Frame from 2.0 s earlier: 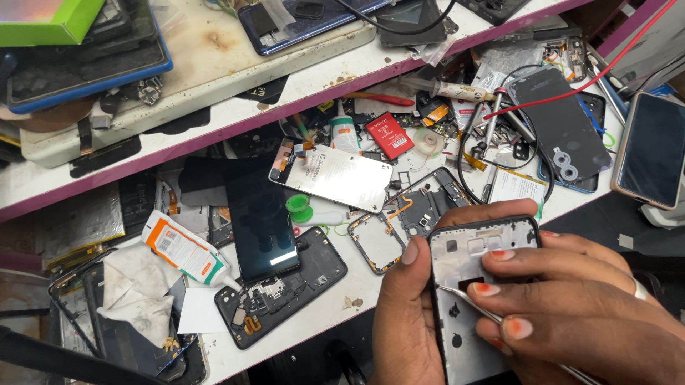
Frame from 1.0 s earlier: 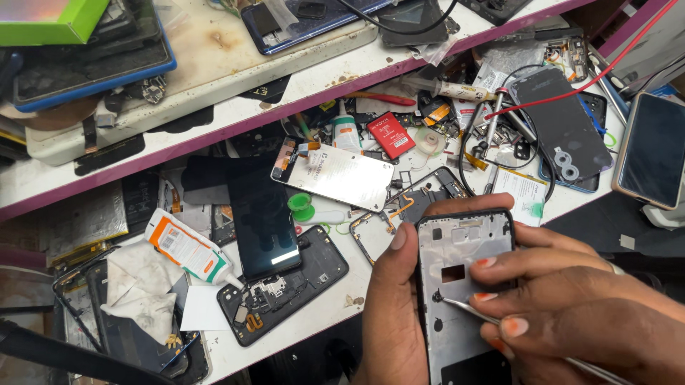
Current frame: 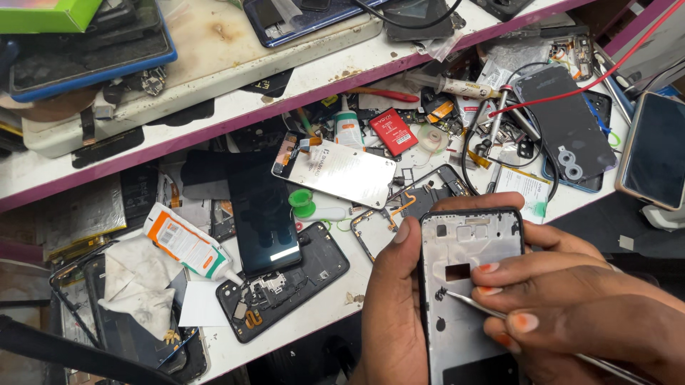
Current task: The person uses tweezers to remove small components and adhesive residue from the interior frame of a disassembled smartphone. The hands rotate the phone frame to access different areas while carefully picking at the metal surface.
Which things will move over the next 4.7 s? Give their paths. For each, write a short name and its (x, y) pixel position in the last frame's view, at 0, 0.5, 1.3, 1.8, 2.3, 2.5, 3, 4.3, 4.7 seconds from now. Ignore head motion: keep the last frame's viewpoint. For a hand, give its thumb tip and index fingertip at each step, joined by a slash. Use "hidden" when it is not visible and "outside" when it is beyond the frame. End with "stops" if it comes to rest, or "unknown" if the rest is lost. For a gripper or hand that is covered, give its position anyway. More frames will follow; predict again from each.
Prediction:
silver smartphone frame with black rim: (472, 314) (470, 317) (460, 299) (464, 301) (466, 296) (459, 291) (462, 298) (459, 297) (455, 289)
curved metal tweezers: (544, 337) (529, 350) (501, 359) (499, 357) (531, 351) (521, 350) (506, 354) (535, 355) (543, 358)
left hand: (396, 214)/(499, 204) (403, 211)/(510, 209) (365, 244)/(448, 189) (373, 260)/(444, 194) (368, 255)/(446, 187) (356, 250)/(439, 183) (368, 262)/(449, 187) (362, 273)/(444, 185) (350, 262)/(429, 181)
right hand: (506, 339)/(527, 318) (482, 324)/(501, 266) (481, 352)/(496, 335) (511, 368)/(491, 337) (490, 327)/(522, 313) (489, 339)/(517, 322) (482, 350)/(502, 333) (500, 350)/(514, 326) (485, 344)/(518, 315)

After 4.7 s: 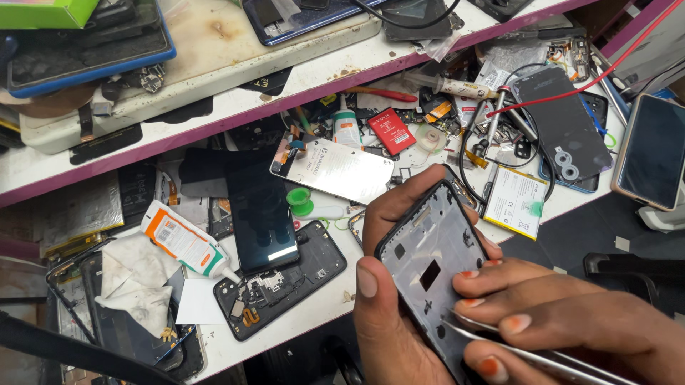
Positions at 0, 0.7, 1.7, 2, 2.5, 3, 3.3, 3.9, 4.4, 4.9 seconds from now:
silver smartphone frame with black rim: (454, 289) (457, 294) (440, 284) (439, 287) (441, 287) (436, 284) (432, 281) stops
curved metal tweezers: (541, 357) (544, 355) (529, 365) (518, 363) (515, 362) (503, 361) (499, 358) (520, 362) (566, 363) (509, 357)
left hand: (349, 261)/(428, 181) (361, 269)/(436, 183) (325, 244)/(411, 172) (327, 248)/(414, 174) (345, 255)/(425, 178) (335, 256)/(412, 178) (326, 259)/(403, 173) (326, 255)/(410, 171) (314, 255)/(402, 172) (319, 247)/(401, 173)
right hand: (483, 343)/(516, 314) (486, 331)/(509, 309) (480, 359)/(500, 337) (477, 363)/(490, 335) (460, 354)/(485, 333) (482, 362)/(480, 329) (460, 358)/(474, 330) (458, 340)/(495, 324) (521, 326)/(495, 305) (438, 336)/(477, 324)

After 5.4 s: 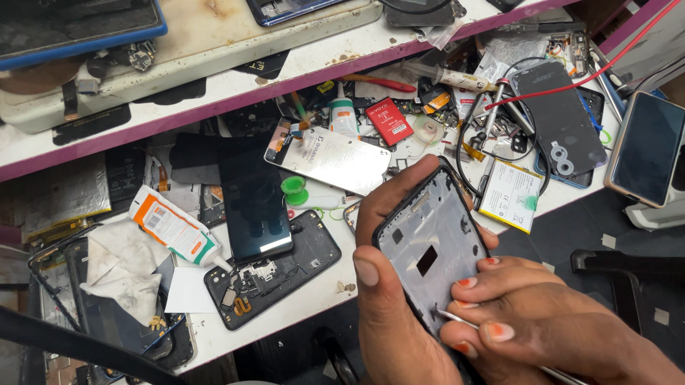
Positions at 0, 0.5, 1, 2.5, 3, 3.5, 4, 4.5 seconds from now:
silver smartphone frame with black rim: (449, 274) (445, 275) (442, 275) (410, 269) (424, 275) (427, 278) (385, 269) (377, 267)
curved metal tweezers: (519, 355) (532, 353) (586, 348) (513, 344) (602, 316) (603, 327) (646, 228) (593, 302)
left hand: (345, 259)/(425, 172) (336, 253)/(419, 169) (323, 247)/(411, 169) (285, 228)/(371, 157) (308, 227)/(393, 157) (314, 223)/(395, 162) (248, 220)/(341, 145) (233, 221)/(330, 139)
right hand: (470, 348)/(490, 321) (482, 341)/(516, 316) (564, 318)/(531, 296) (448, 321)/(480, 305) (524, 248)/(529, 244) (512, 283)/(523, 274) (610, 277)/(637, 262) (564, 299)/(625, 268)

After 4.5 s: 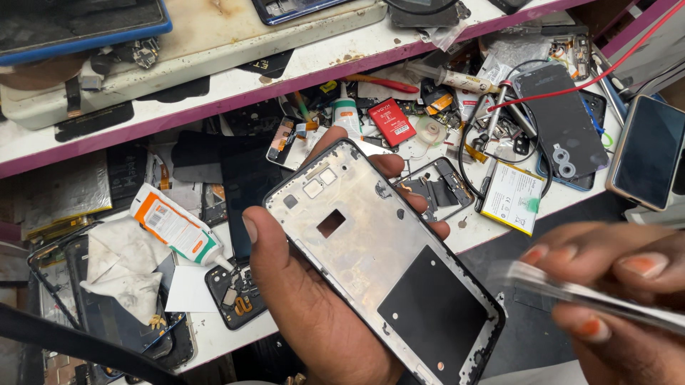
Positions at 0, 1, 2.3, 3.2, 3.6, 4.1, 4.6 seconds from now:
curved metal tweezers: (599, 301) (501, 360) (491, 358) (499, 354) (483, 356) (499, 354) (512, 351)
left hand: (240, 215)/(337, 135) (242, 223)/(342, 136) (252, 228)/(352, 143) (243, 223)/(341, 138) (241, 223)/(343, 137) (245, 223)/(343, 136) (237, 229)/(340, 139)
right hand: (570, 298)/(633, 267) (479, 368)/(492, 329) (498, 363)/(481, 326) (483, 375)/(493, 324) (480, 363)/(469, 321) (516, 333)/(478, 333) (503, 355)/(521, 327)

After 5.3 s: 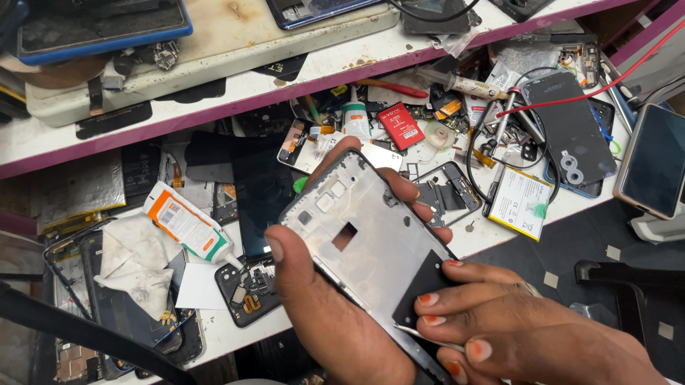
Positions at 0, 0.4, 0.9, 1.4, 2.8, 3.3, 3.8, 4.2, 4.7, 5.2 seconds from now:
silver smartphone frame with black rim: (386, 269) (407, 268) (431, 283) (436, 280) (443, 284) (454, 281) (453, 288) (443, 284) stops
curved metal tweezers: (484, 357) (537, 342) (576, 305) (576, 319) (582, 318) (593, 311) (587, 316) (602, 300) (586, 312) (581, 319)
left hand: (253, 234)/(349, 148) (269, 239)/(362, 140) (310, 259)/(396, 155) (328, 249)/(416, 162) (337, 244)/(425, 167) (344, 240)/(432, 162) (332, 241)/(441, 166) (307, 225)/(429, 156) (336, 243)/(437, 156) (341, 257)/(427, 164)
right hand: (460, 344)/(457, 325) (502, 326)/(525, 298) (522, 273)/(536, 269) (513, 277)/(541, 259) (525, 274)/(559, 263) (549, 278)/(575, 282) (556, 269)/(533, 255) (570, 298)/(586, 273) (545, 304)/(542, 280) (559, 301)/(537, 280)

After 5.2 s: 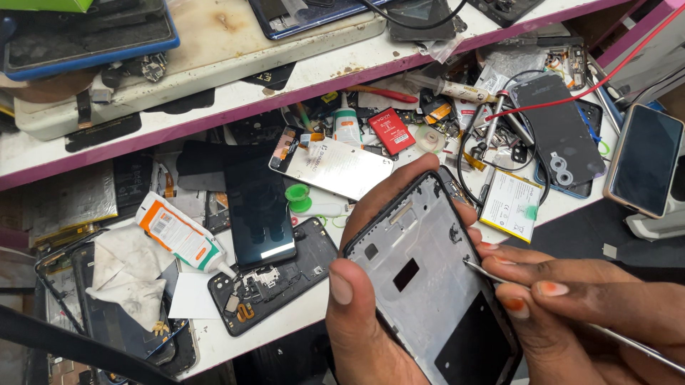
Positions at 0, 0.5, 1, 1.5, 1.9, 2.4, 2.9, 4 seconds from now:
curved metal tweezers: (578, 320) (579, 319) (590, 307) (593, 315) (572, 296) (583, 305) (597, 308) (574, 317)
left hand: (327, 264)/(419, 167) (335, 269)/(421, 171) (345, 235)/(411, 187) (341, 256)/(400, 197) (335, 245)/(393, 191) (344, 252)/(401, 194) (337, 263)/(409, 190) (356, 252)/(429, 204)
right hand: (556, 302)/(534, 281) (525, 280)/(536, 268) (509, 269)/(536, 276) (519, 280)/(542, 279) (497, 274)/(516, 274) (506, 284)/(526, 287) (517, 278)/(539, 272) (499, 279)/(518, 282)

